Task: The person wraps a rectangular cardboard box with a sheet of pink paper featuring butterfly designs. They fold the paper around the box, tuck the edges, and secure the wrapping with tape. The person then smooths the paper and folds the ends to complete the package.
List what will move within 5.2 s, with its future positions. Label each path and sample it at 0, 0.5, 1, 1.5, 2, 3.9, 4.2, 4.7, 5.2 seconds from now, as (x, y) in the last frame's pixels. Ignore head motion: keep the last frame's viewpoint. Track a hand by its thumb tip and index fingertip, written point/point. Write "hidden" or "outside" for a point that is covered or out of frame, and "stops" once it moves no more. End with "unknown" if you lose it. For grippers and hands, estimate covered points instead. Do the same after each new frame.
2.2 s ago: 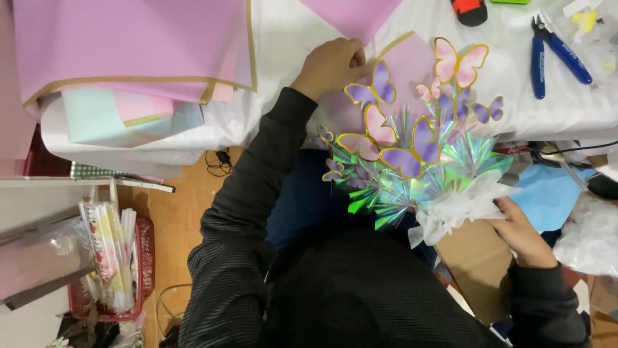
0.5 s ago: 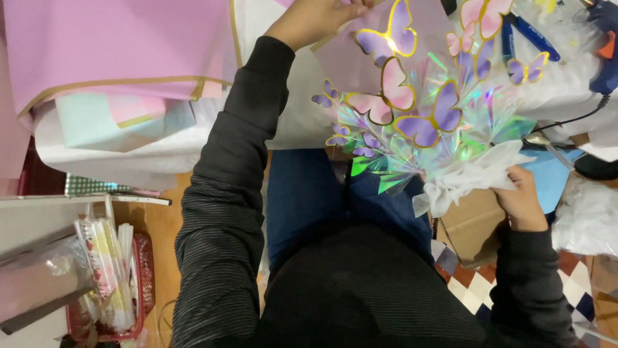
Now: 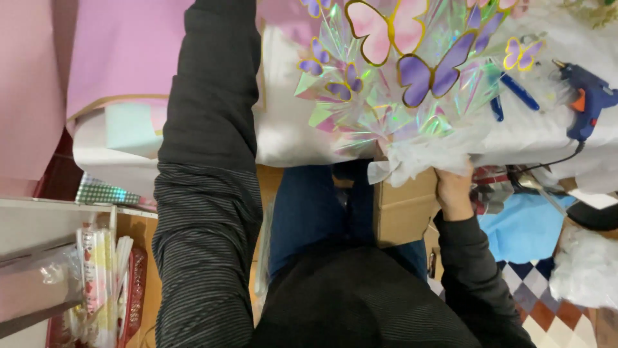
butterfly bouquet with cardboard base and pink paper backing: (413, 102) (392, 96) (373, 107) (367, 108) (358, 107) (332, 117) (347, 112) (370, 84) (388, 89)
right hand: (429, 170)/(440, 157) (400, 159)/(421, 137) (376, 182)/(402, 158) (374, 183)/(390, 158) outside (516, 131)/(492, 123) (399, 171)/(402, 157) (399, 132)/(402, 129) (407, 136)/(418, 131)

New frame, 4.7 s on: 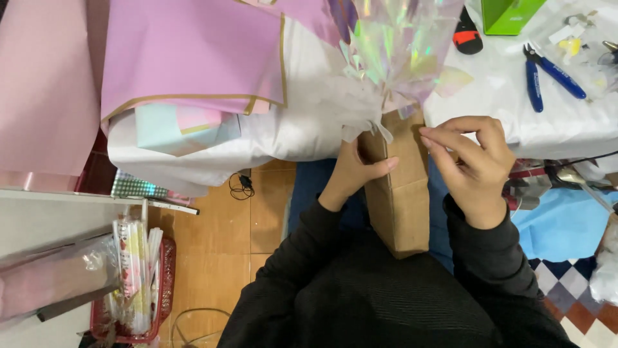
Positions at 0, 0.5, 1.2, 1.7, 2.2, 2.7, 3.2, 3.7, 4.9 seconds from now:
butterfly bouquet with cardboard base and pink paper backing: (396, 77) (415, 82) (417, 76) (414, 76) (417, 78) (422, 76) (423, 78) (425, 80) (421, 77)
left hand: (396, 157)/(382, 121) (403, 171)/(394, 143) (404, 160)/(399, 120) (404, 160)/(391, 131) (404, 160)/(390, 121) stops
right hand: (428, 129)/(431, 126) (436, 133)/(448, 127) (450, 113)/(450, 112) (428, 128)/(438, 121) (437, 122)/(447, 118) (438, 124)/(445, 120) (447, 120)/(449, 119) (438, 131)/(446, 127) (434, 115)/(434, 117)

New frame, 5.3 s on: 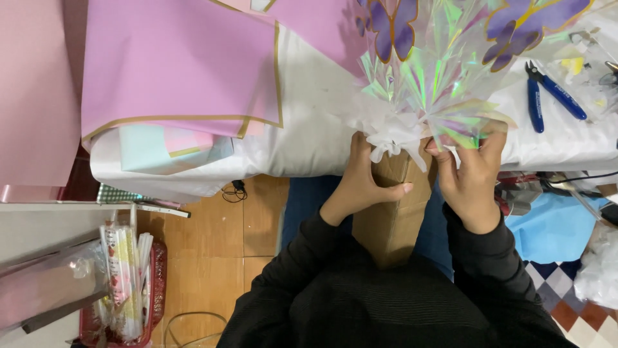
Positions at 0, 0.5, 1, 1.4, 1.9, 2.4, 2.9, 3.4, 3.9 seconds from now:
butterfly bouquet with cardboard base and pink paper backing: (423, 101) (417, 100) (394, 103) (393, 104) (397, 114) (397, 122) (405, 140) (389, 135) (399, 130)
left hand: (408, 187)/(388, 137) (403, 190)/(381, 130) (390, 190)/(353, 135) (388, 192)/(349, 135) (394, 199)/(354, 157) (402, 199)/(356, 170) (399, 208)/(382, 181) (379, 198)/(354, 172) (380, 193)/(354, 167)
right hand: (441, 139)/(441, 137) (452, 147)/(455, 148) (412, 150)/(441, 149) (430, 153)/(440, 153) (446, 159)/(462, 163) (452, 168)/(460, 170) (442, 194)/(447, 195) (440, 173)/(449, 180) (435, 178)/(439, 180)

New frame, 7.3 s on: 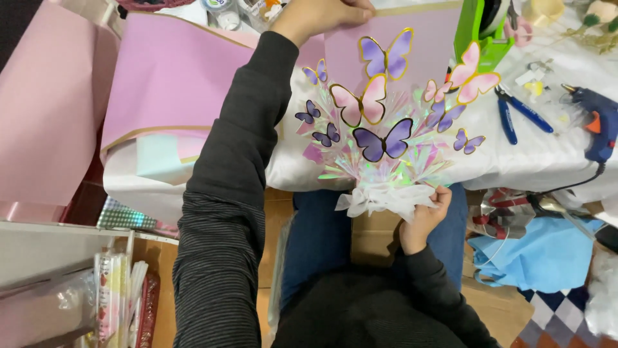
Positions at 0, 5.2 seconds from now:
right hand: (423, 192)/(433, 194) (392, 206)/(421, 191)

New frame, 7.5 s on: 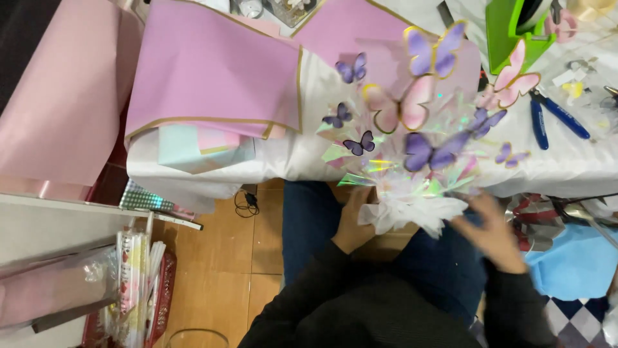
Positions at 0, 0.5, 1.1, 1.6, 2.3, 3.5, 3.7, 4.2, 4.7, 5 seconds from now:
butterfly bouquet with cardboard base and pink paper backing: (413, 155) (348, 195) (337, 218) (334, 222) (327, 222) (328, 218) (329, 217) (324, 222) stops
left hand: (386, 217)/(370, 181) (303, 229)/(310, 195) (293, 252)/(299, 220) (291, 260)/(299, 234) (289, 258)/(294, 232) (292, 259)/(293, 229) (292, 260)/(293, 230) (289, 261)/(287, 221) (290, 263)/(292, 229) (291, 263)/(294, 228)
right hand: (451, 215)/(458, 197) (436, 130)/(436, 117) (411, 142)/(414, 137) (409, 157)/(404, 142) (459, 192)/(449, 194) (402, 220)/(406, 216) (406, 210)/(409, 209) (437, 195)/(436, 190) (397, 158)/(403, 154) (407, 157)/(412, 154)

